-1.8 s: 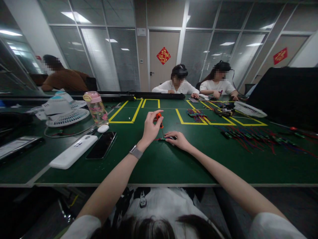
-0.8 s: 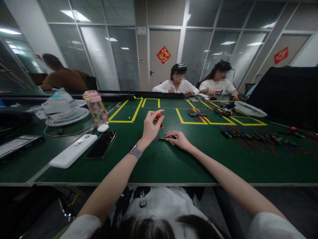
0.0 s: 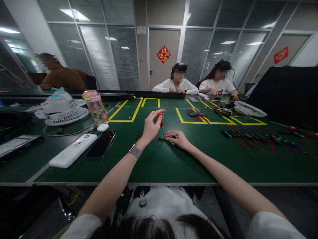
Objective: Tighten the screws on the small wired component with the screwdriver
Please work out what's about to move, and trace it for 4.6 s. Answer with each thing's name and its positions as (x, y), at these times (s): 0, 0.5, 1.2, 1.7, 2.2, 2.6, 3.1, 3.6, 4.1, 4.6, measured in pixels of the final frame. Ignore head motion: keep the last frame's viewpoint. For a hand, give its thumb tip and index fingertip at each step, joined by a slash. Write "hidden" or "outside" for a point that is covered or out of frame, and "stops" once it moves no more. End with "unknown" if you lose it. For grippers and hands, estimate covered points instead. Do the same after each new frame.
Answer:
left hand: (162, 116)/(166, 112) (162, 115)/(164, 109) (162, 113)/(162, 115) (165, 114)/(162, 114) (163, 112)/(164, 112) (165, 114)/(164, 111) (164, 114)/(164, 110) (163, 114)/(161, 111) (158, 112)/(162, 106) (159, 112)/(163, 108)

